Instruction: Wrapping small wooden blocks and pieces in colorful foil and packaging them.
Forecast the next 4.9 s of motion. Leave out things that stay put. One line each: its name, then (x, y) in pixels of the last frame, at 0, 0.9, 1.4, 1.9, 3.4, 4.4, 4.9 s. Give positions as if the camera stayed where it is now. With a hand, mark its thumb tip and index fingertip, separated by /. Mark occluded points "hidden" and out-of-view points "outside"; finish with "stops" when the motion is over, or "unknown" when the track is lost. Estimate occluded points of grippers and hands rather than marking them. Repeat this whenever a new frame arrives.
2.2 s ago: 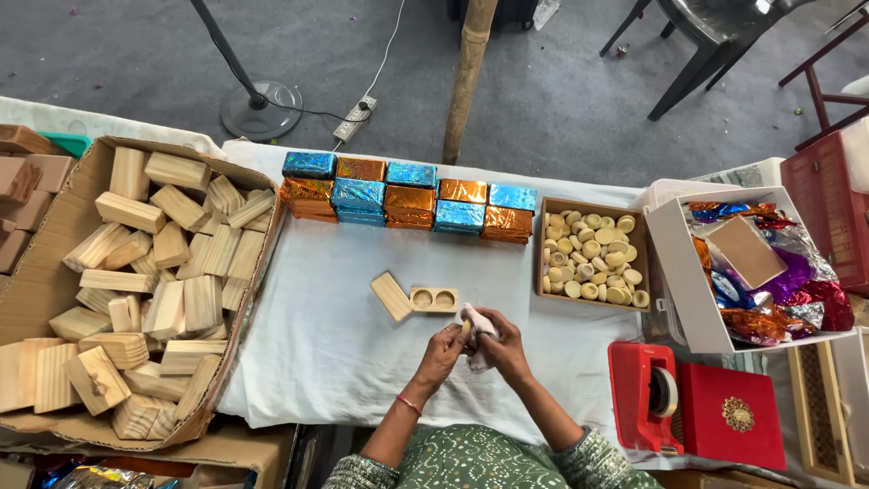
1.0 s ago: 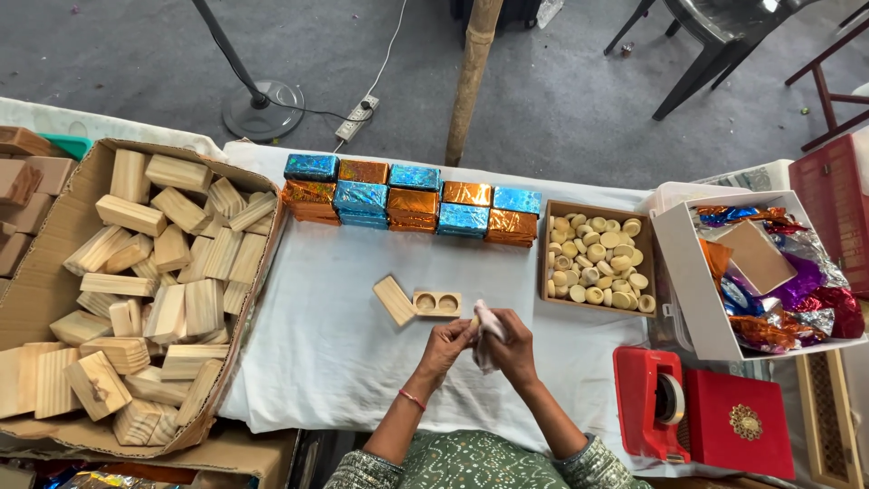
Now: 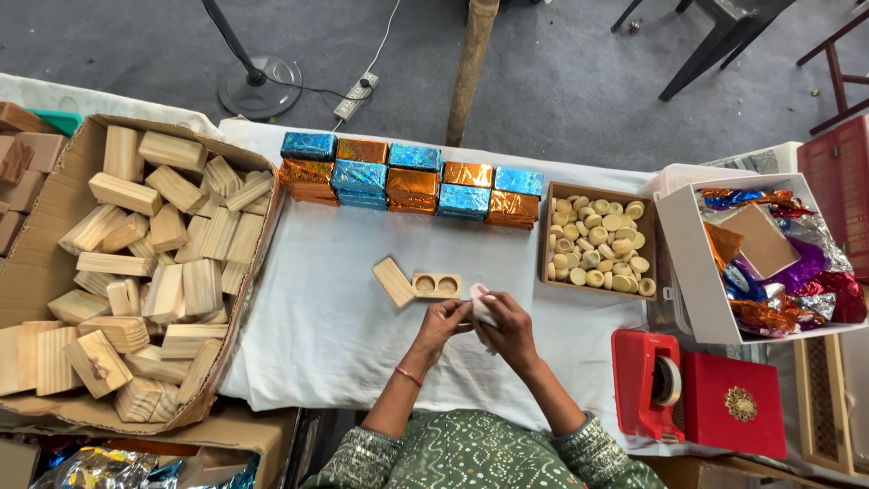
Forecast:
pale pink cloth: (482, 311) (466, 331) (477, 323) (468, 338) (524, 306) (523, 313) (479, 329)
small round wooden cup: (466, 308) (461, 298) (464, 312) (458, 315) (424, 290) stops
left hand: (468, 305)/(477, 306) (460, 301)/(467, 292) (470, 313)/(469, 309) (462, 317)/(461, 312) (570, 249)/(570, 233) (475, 303)/(480, 278) (468, 304)/(485, 295)
right hand: (484, 318)/(484, 292) (473, 318)/(476, 299) (476, 322)/(471, 298) (468, 324)/(470, 309) (515, 302)/(530, 288) (524, 300)/(531, 292) (477, 319)/(472, 295)

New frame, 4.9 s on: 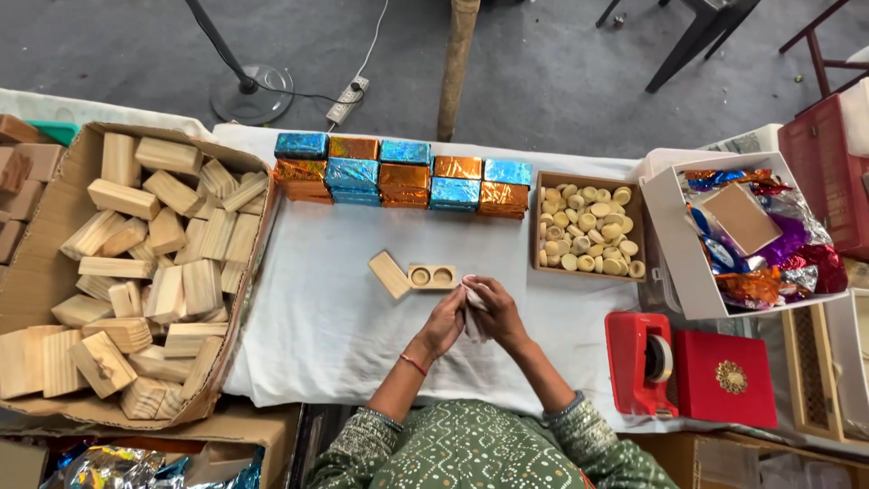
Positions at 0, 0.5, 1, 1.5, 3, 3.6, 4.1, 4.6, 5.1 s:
pale pink cloth: (474, 311) (479, 315) (480, 317) (486, 317) (475, 312) (477, 315) (484, 330) (481, 329) (473, 332)
small round wooden cup: (463, 289) (465, 297) (474, 300) (481, 297) (468, 302) (475, 301) (482, 310) (475, 312) (470, 309)
left hand: (462, 288)/(479, 278) (459, 294)/(464, 288) (473, 300)/(473, 318) (474, 301)/(483, 291) (467, 299)/(475, 301) (471, 302)/(477, 294) (481, 307)/(481, 305) (474, 304)/(478, 309) (463, 304)/(474, 304)
right hand: (472, 302)/(465, 278) (473, 313)/(471, 289) (480, 315)/(478, 292) (484, 302)/(484, 285) (474, 308)/(470, 285) (478, 322)/(482, 301) (474, 316)/(484, 305) (476, 310)/(479, 301) (463, 321)/(470, 297)

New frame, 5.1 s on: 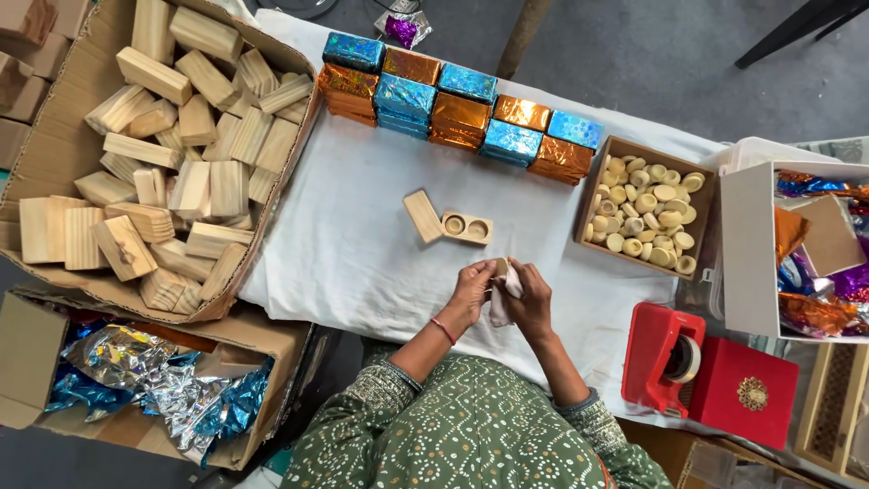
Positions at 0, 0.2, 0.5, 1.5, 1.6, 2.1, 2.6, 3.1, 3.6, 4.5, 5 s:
wooden box with swivel lid: (452, 223) (452, 223) (452, 223) (452, 223) (452, 223) (452, 223) (452, 223) (452, 223) (452, 223) (452, 221) (475, 232)
pale pink cloth: (504, 293) (507, 290) (508, 290) (500, 306) (498, 307) (501, 304) (494, 324) (535, 298) (534, 297) (488, 264) (488, 265)
small round wooden cup: (500, 268) (505, 270) (492, 273) (496, 283) (495, 281) (487, 292) (485, 297) (471, 228) (478, 231) (475, 230) hidden
left hand: (495, 261)/(505, 263) (497, 260)/(513, 263) (486, 264)/(500, 273) (494, 293)/(489, 286) (491, 294)/(490, 284) (490, 295)/(484, 294) (490, 301)/(486, 302) (468, 227)/(463, 224) (472, 226)/(476, 221) (438, 214)/(392, 199) (462, 249)/(475, 219)
right hand: (496, 280)/(509, 257) (502, 289)/(509, 274) (505, 280)/(511, 260) (496, 292)/(499, 280) (500, 291)/(496, 281) (495, 298)/(498, 283) (492, 301)/(488, 301) (538, 279)/(541, 281) (539, 275)/(548, 281) (478, 250)/(500, 217) (481, 249)/(492, 229)

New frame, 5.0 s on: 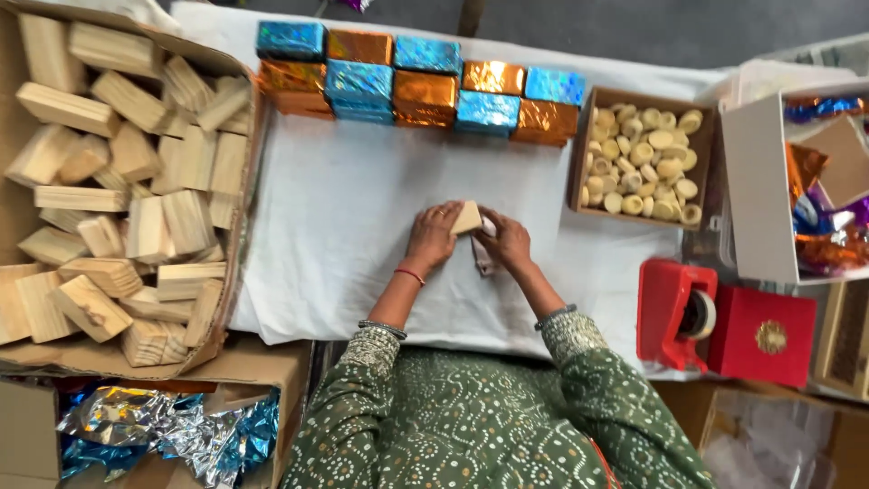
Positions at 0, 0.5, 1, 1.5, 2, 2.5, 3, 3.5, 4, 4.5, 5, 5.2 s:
wooden box with swivel lid: (463, 219) (455, 225) (448, 232) (454, 231) (434, 235) (438, 234) (443, 228) (442, 233) (452, 241) (444, 230) (434, 228) (445, 227)
pale pink cloth: (483, 249) (508, 247) (485, 220) (499, 237) (465, 225) (449, 234) (446, 228) (470, 221) (481, 268) (477, 239) (461, 227) (479, 230)
left hand: (453, 236)/(461, 201) (451, 247)/(442, 199) (441, 252)/(435, 221) (441, 252)/(434, 220) (437, 250)/(428, 221) (437, 250)/(434, 219) (431, 245)/(433, 219) (432, 253)/(429, 222) (427, 250)/(431, 221) (436, 250)/(429, 212) stops
right hand: (473, 233)/(480, 208) (497, 241)/(503, 230) (465, 240)/(470, 212) (502, 259)/(490, 232) (449, 249)/(444, 223) (442, 255)/(444, 228) (438, 259)/(428, 234) (462, 241)/(456, 214) (476, 274)/(486, 243) (466, 243)/(456, 220) (454, 243)/(445, 215) (476, 245)/(469, 216)

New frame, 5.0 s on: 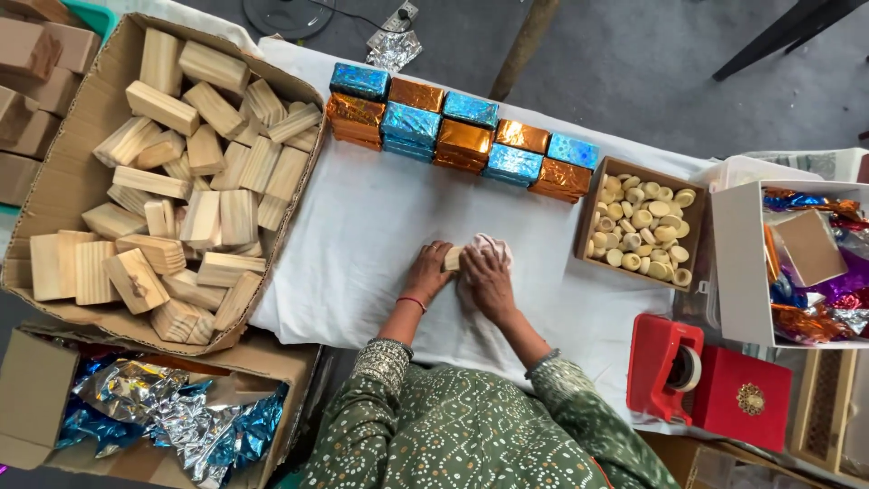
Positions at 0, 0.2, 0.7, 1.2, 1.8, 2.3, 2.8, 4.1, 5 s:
wooden box with swivel lid: (456, 258) (466, 259) (486, 247) (466, 242) (469, 241) (483, 237) (490, 260) (490, 260) (513, 247)
pale pink cloth: (489, 253) (501, 261) (545, 272) (555, 276) stops
orange and silver foil sheet: hidden hidden hidden (144, 374) (151, 377) (147, 392) (402, 293) (441, 279) (446, 275)
left hand: (454, 274)/(451, 244) (453, 276)/(449, 246) (429, 300)/(423, 303) (291, 361)/(288, 356) (217, 338)/(208, 348) (142, 409)/(132, 388) (416, 281)/(418, 278) (449, 300)/(453, 267) (459, 296)/(458, 259)
right hand: (474, 273)/(470, 246) (492, 280)/(490, 252) (531, 281)/(539, 249) (477, 258)/(469, 223) (476, 257)/(494, 221) (488, 252)/(509, 219) (414, 324)/(433, 268) (519, 275)/(523, 266) (513, 253)/(528, 238)

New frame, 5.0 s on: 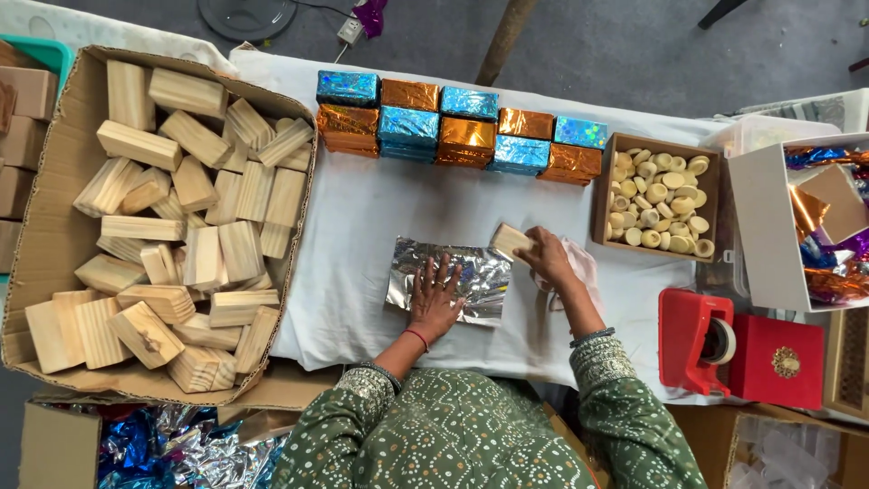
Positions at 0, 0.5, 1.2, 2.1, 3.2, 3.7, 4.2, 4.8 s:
wooden box with swivel lid: (513, 243) (491, 250) (470, 255) (465, 264) (472, 264) stops
orange and silver foil sheet: (449, 283) (458, 271) stops
left hand: (464, 300)/(459, 263) (479, 290)/(472, 254) (462, 284)/(443, 238) (449, 286)/(435, 243) (425, 272)/(407, 246) (462, 280)/(468, 244) (453, 276)/(467, 247) (454, 275)/(467, 245)
right hand: (515, 250)/(528, 232) (493, 262)/(504, 240) (475, 272)/(480, 247) (474, 286)/(478, 251) (496, 301)/(524, 285) (504, 283)/(514, 293) (514, 289)/(514, 297) (506, 299)/(506, 307)

